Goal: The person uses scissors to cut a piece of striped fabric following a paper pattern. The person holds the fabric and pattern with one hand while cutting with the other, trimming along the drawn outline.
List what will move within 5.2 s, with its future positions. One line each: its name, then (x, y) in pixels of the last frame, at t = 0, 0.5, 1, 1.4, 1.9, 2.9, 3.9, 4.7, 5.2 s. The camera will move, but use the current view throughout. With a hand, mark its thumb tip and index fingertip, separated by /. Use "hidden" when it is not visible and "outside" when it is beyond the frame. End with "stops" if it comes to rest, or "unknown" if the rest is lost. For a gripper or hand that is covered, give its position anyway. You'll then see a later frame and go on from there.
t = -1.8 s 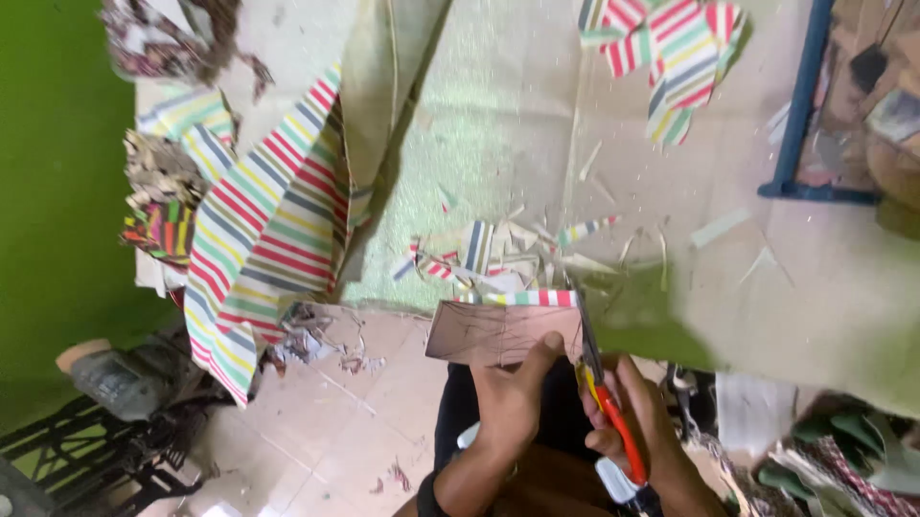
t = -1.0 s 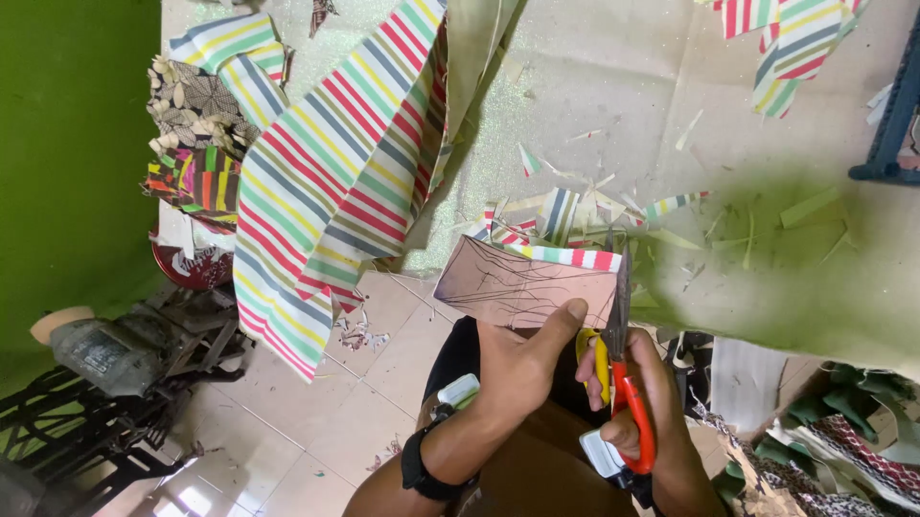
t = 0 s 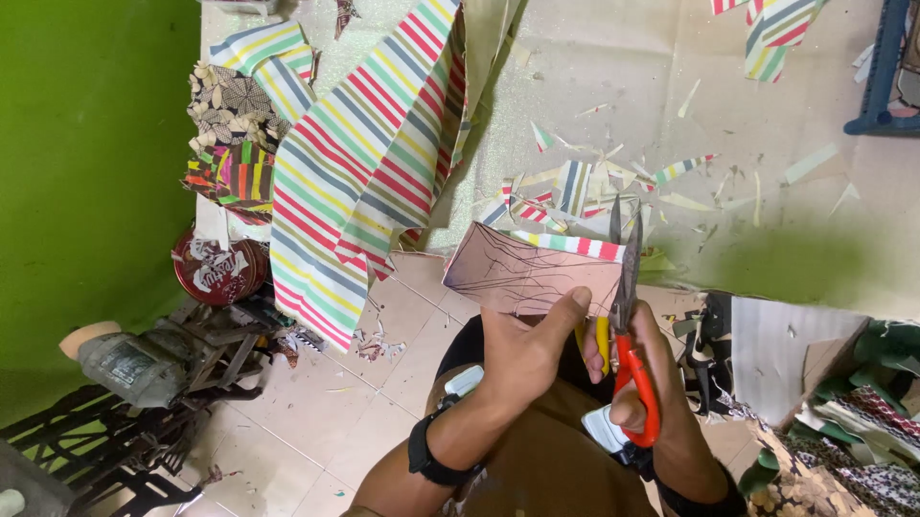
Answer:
scissors with red and yellow handles: (622, 323) (645, 334) (654, 357) (647, 355) (654, 378) (663, 394) (639, 370) (607, 325) (602, 296)
paper pattern with striped fabric piece: (535, 271) (521, 286) (562, 274) (574, 275) (585, 282) (599, 289) (561, 268) (537, 247) (539, 229)
left hand: (583, 292)/(580, 279) (570, 313)/(559, 285) (580, 329)/(578, 299) (582, 326)/(582, 289) (590, 336)/(591, 301) (603, 339)/(603, 308) (569, 317)/(568, 289) (549, 292)/(551, 257) (550, 276)/(552, 245)
right hand: (628, 426)/(594, 318) (631, 414)/(627, 325) (669, 428)/(652, 345) (673, 433)/(636, 353) (700, 460)/(627, 365) (730, 492)/(631, 363) (702, 456)/(617, 368) (639, 402)/(593, 334) (627, 372)/(585, 305)

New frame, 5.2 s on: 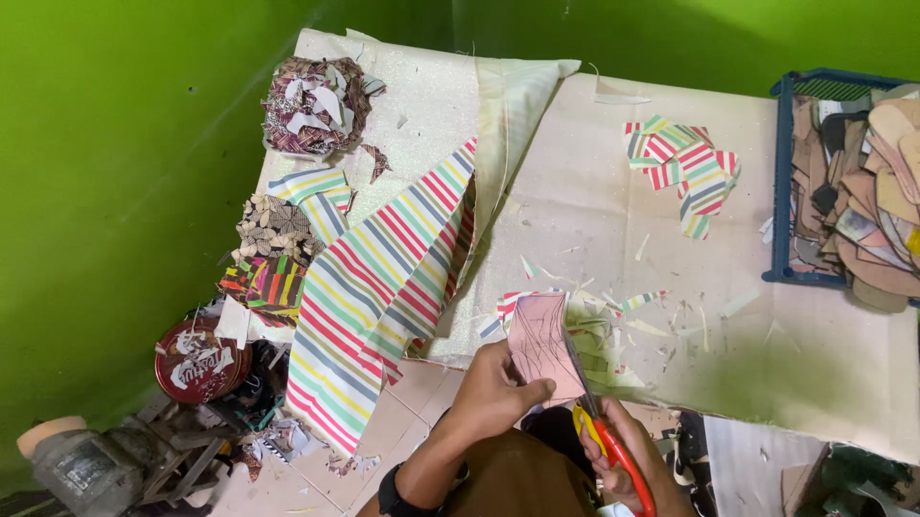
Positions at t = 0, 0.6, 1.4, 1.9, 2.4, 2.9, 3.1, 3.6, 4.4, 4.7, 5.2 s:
scissors with red and yellow handles: (591, 408) (611, 391) (689, 400) (777, 351) (800, 376) (761, 448) (737, 454) (787, 448) (771, 448) (745, 442) (769, 445)
paper pattern with striped fabric piece: (542, 348) (562, 332) (631, 321) (690, 355) (729, 379) (698, 368) (721, 385) (752, 402) (757, 407) (760, 409) (752, 402)
left hand: (552, 388)/(552, 361) (572, 370)/(571, 344) (659, 359)/(635, 310) (731, 397)/(705, 350) (737, 378)/(728, 357) (698, 360)/(688, 349) (719, 379)/(712, 365) (751, 395)/(746, 376) (759, 397)/(749, 377) (758, 398)/(753, 381) (750, 392)/(740, 380)
right hand: (617, 478)/(575, 415) (648, 453)/(594, 401) (703, 403)/(671, 415) (736, 389)/(734, 367) (768, 403)/(781, 373) (784, 479)/(761, 452) (763, 442)/(742, 472) (832, 507)/(752, 450) (803, 501)/(743, 452) (774, 428)/(726, 465) (842, 514)/(737, 455)

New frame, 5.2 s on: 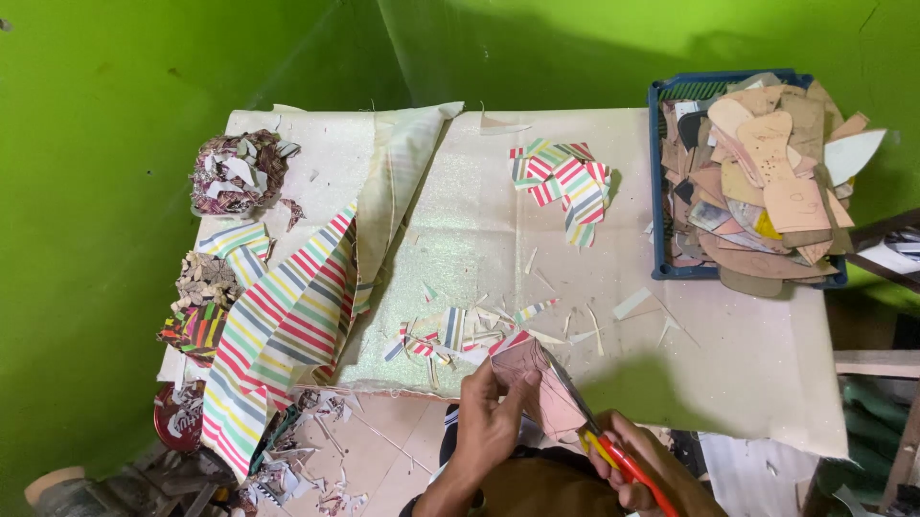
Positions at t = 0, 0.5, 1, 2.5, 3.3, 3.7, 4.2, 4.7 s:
paper pattern with striped fabric piece: (539, 383) (539, 384) (535, 386) (539, 396) (539, 399) (537, 412) stops
right hand: (624, 486)/(586, 444) (624, 500)/(581, 425) (619, 505)/(588, 426) (603, 496)/(580, 428) (597, 503)/(592, 443) (605, 484)/(573, 438) (596, 443)/(575, 429) (600, 489)/(568, 423)

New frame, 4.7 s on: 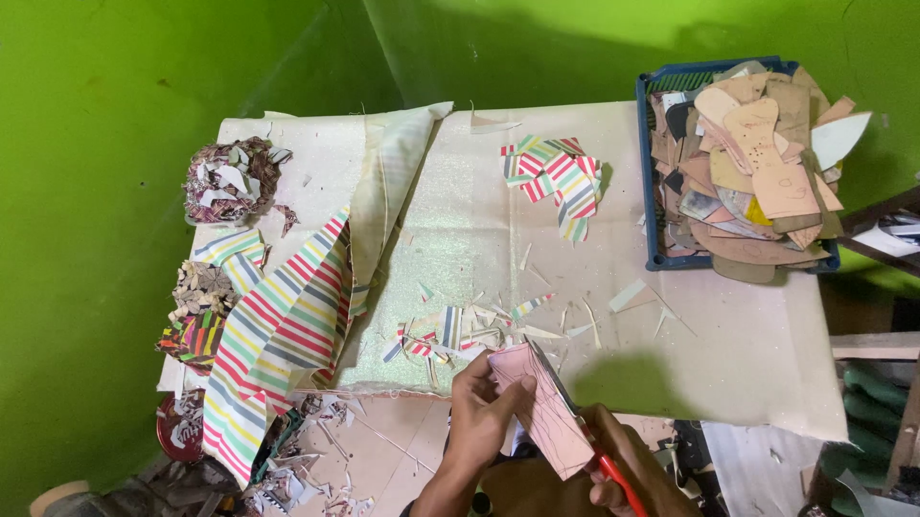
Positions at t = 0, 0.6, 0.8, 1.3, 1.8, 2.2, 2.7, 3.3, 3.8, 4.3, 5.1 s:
scissors with red and yellow handles: (584, 428) (581, 426) (581, 425) (578, 422) (599, 430) (594, 445) (597, 447) (598, 426) (591, 435) (582, 429) (575, 432)
paper pattern with striped fabric piece: (542, 409) (542, 412) (545, 414) (544, 415) (543, 429) (552, 446) (557, 448) (566, 443) (562, 441) (552, 439) (541, 447)
left hand: (530, 378)/(528, 363) (533, 384)/(532, 371) (535, 386)/(535, 368) (536, 384)/(535, 370) (526, 407)/(512, 384) (536, 424)/(524, 410) (538, 417)/(526, 391) (550, 412)/(539, 377) (544, 407)/(536, 371) (538, 404)/(524, 370) (523, 400)/(520, 383)
right hand: (600, 484)/(568, 419) (593, 491)/(578, 421) (592, 488)/(577, 420) (588, 485)/(572, 415) (609, 497)/(593, 415) (605, 467)/(604, 407) (599, 473)/(602, 410) (592, 475)/(618, 405) (580, 495)/(603, 406) (578, 478)/(613, 410) (578, 474)/(602, 414)

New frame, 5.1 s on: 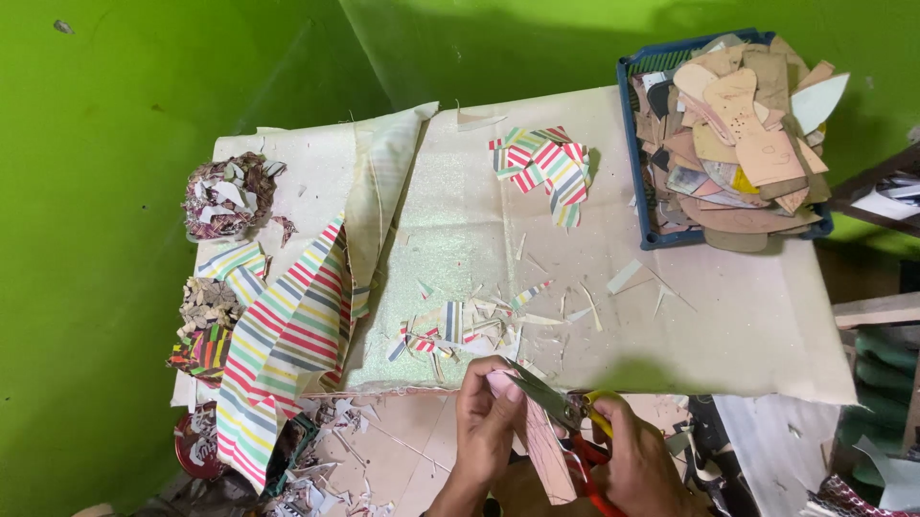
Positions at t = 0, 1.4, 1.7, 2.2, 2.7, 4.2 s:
scissors with red and yellow handles: (572, 418) (571, 396) (560, 361) (513, 319) (478, 308) (492, 308)
paper pattern with striped fabric piece: (535, 432) (518, 425) (496, 406) (427, 356) (402, 332) (405, 324)
left hand: (515, 388)/(511, 372) (504, 383)/(501, 368) (481, 370)/(473, 339) (410, 332)/(403, 302) (399, 294)/(408, 289) (395, 295)/(405, 291)
right hand: (578, 459)/(597, 398) (556, 452)/(585, 389) (562, 381)/(581, 354) (517, 341)/(525, 313) (483, 321)/(486, 307) (516, 274)/(516, 272)

